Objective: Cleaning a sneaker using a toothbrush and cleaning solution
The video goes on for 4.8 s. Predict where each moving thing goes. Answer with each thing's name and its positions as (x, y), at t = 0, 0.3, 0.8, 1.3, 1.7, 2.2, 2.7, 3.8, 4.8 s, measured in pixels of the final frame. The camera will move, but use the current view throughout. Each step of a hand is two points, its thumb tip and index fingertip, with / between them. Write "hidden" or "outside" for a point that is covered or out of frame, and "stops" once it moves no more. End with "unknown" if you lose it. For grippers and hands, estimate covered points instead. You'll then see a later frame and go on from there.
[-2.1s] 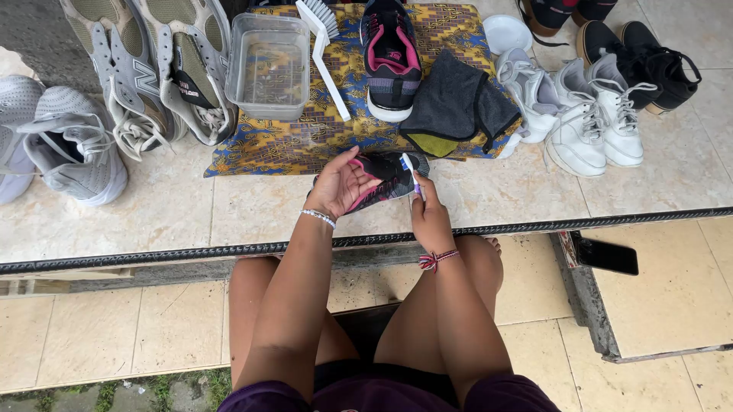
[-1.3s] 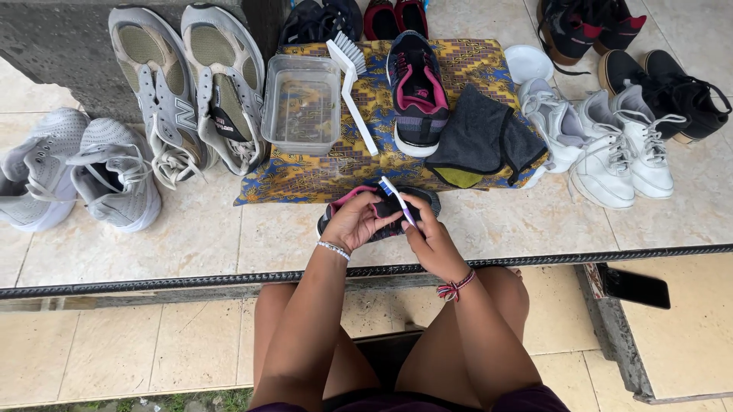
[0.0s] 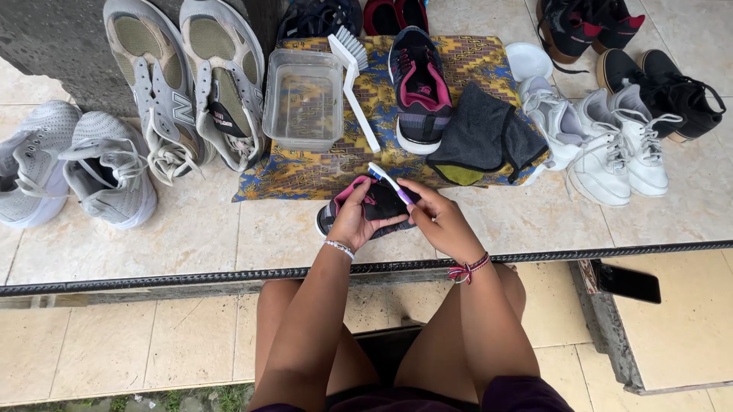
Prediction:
black and pink sneaker: (376, 208) (381, 213) (383, 214) (391, 222) stops
white and purple toothbrush: (399, 191) (402, 222) (425, 213) (422, 215) (403, 222) (407, 210) (397, 218) (421, 218) (445, 219)
left hand: (369, 177)/(390, 182) (366, 181)/(386, 188) (401, 197)/(399, 221) (396, 198)/(409, 218) (391, 180)/(407, 182) (381, 165)/(412, 190) (375, 164)/(399, 179) (379, 173)/(407, 177) (402, 206)/(399, 191)
right hand: (413, 208)/(403, 181) (417, 242)/(405, 222) (434, 234)/(428, 214) (430, 236)/(426, 214) (413, 241)/(407, 222) (414, 233)/(410, 212) (405, 245)/(401, 220) (420, 243)/(424, 216) (443, 241)/(448, 207)

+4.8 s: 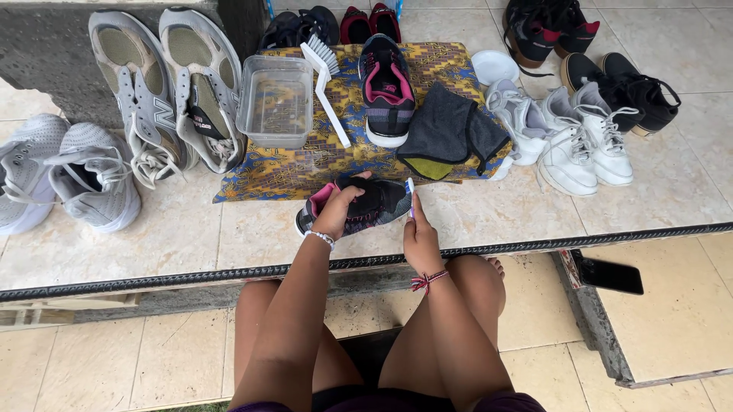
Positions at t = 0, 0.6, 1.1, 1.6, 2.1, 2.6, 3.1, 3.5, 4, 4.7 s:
white and purple toothbrush: (411, 204) (393, 208) (407, 206) (407, 204) (399, 208) (397, 207) (386, 214) (386, 212) (402, 203) (373, 225)
right hand: (410, 224)/(413, 192) (400, 229)/(391, 201) (410, 225)/(406, 197) (407, 224)/(407, 194) (400, 230)/(398, 198) (398, 228)/(396, 196) (391, 239)/(385, 208) (391, 237)/(386, 206) (404, 224)/(402, 195) (380, 250)/(371, 219)

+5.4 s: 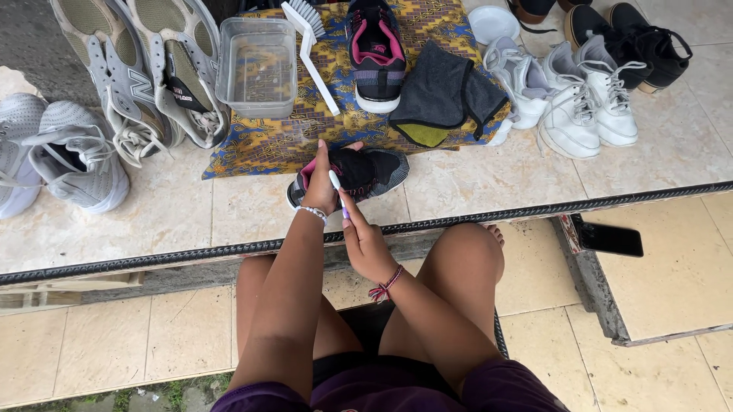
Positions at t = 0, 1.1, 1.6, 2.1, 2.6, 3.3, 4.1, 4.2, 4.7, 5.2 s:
white and purple toothbrush: (341, 198) (397, 173) (400, 169) (377, 187) (379, 178) (371, 179) (382, 179) (376, 183) (395, 168) (399, 168)
left hand: (325, 138)/(365, 139) (330, 140)/(362, 143) (362, 166)/(360, 143) (354, 161)/(353, 163) (355, 162)/(355, 166) (350, 162)/(350, 168) (349, 160)/(352, 168) (349, 159)/(352, 167) (347, 159)/(350, 169) (351, 159)/(353, 174)
right hand: (350, 222)/(339, 193) (398, 196)/(396, 163) (398, 194)/(399, 160) (382, 212)/(376, 179) (381, 202)/(377, 169) (374, 201)/(368, 168) (386, 201)/(381, 169) (383, 205)/(375, 176) (397, 189)/(394, 156) (399, 191)/(397, 158)

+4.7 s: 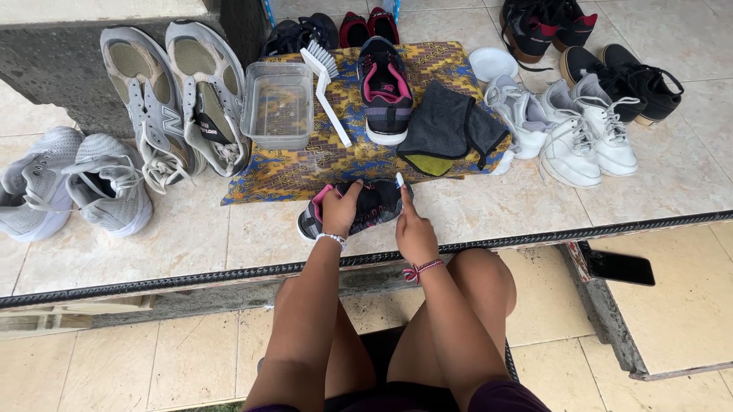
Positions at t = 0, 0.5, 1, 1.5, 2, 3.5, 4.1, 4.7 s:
white and purple toothbrush: (403, 197) (406, 197) (393, 214) (390, 214) (412, 206) (384, 223) (412, 202) (387, 218)
right hand: (405, 216)/(402, 186) (407, 218)/(405, 188) (395, 236)/(391, 206) (393, 237)/(391, 206) (413, 228)/(412, 196) (387, 247)/(383, 215) (413, 222)/(413, 192) (391, 242)/(388, 210)

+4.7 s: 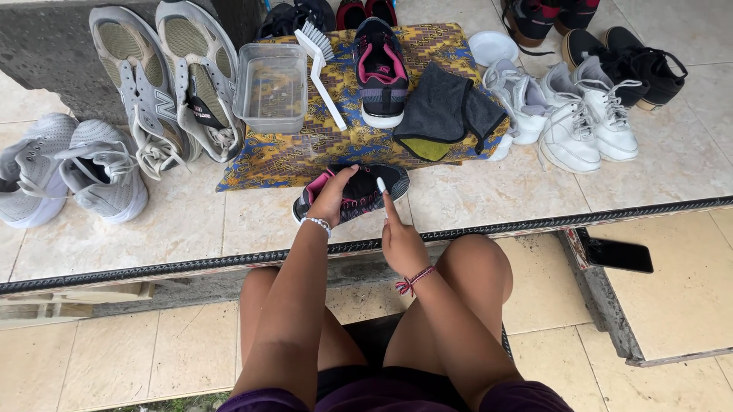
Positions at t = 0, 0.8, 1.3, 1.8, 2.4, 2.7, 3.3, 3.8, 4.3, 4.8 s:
white and purple toothbrush: (385, 201) (389, 196) (387, 199) (390, 195) (399, 189) (394, 190) (344, 130) (275, 93) (303, 101) (372, 195)
left hand: (353, 170)/(353, 173) (353, 171)/(353, 174) (352, 168)/(353, 172) (341, 159)/(349, 174) (347, 169)/(351, 175) (347, 168)/(350, 173) (353, 156)/(358, 164) (352, 152)/(357, 159) (347, 143)/(359, 153) (332, 158)/(346, 171)
right hand: (389, 225)/(385, 193) (391, 217)/(389, 186) (390, 222)/(384, 191) (393, 217)/(390, 188) (402, 208)/(399, 181) (400, 209)/(396, 184) (361, 144)/(346, 129) (300, 101)/(291, 99) (333, 121)/(320, 103) (387, 213)/(377, 194)

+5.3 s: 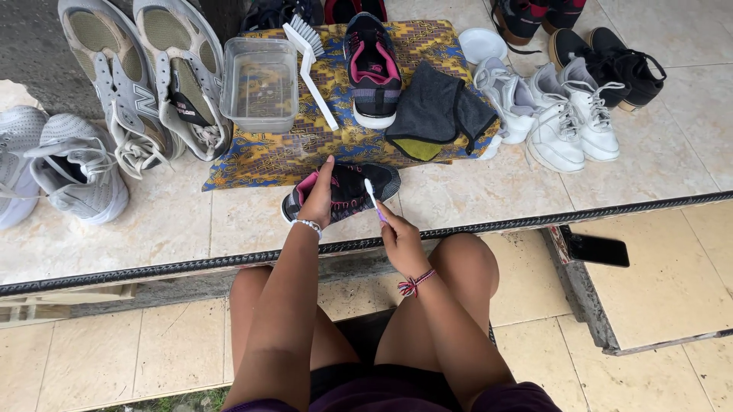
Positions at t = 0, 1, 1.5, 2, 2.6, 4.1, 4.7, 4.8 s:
white and purple toothbrush: (376, 205) (388, 195) (396, 179) (374, 186) (370, 196) (380, 188) (402, 181) (405, 181)
left hand: (327, 162)/(336, 172) (334, 165)/(338, 174) (357, 181)/(350, 176) (346, 159)/(350, 165) (329, 154)/(346, 178) (334, 169)/(351, 173) (341, 178)/(355, 182) (339, 188)/(348, 190)
right hand: (386, 226)/(378, 203) (390, 214)/(387, 184) (395, 195)/(396, 166) (377, 207)/(372, 179) (376, 216)/(368, 190) (383, 209)/(379, 181) (400, 200)/(402, 171) (404, 201)/(405, 173)

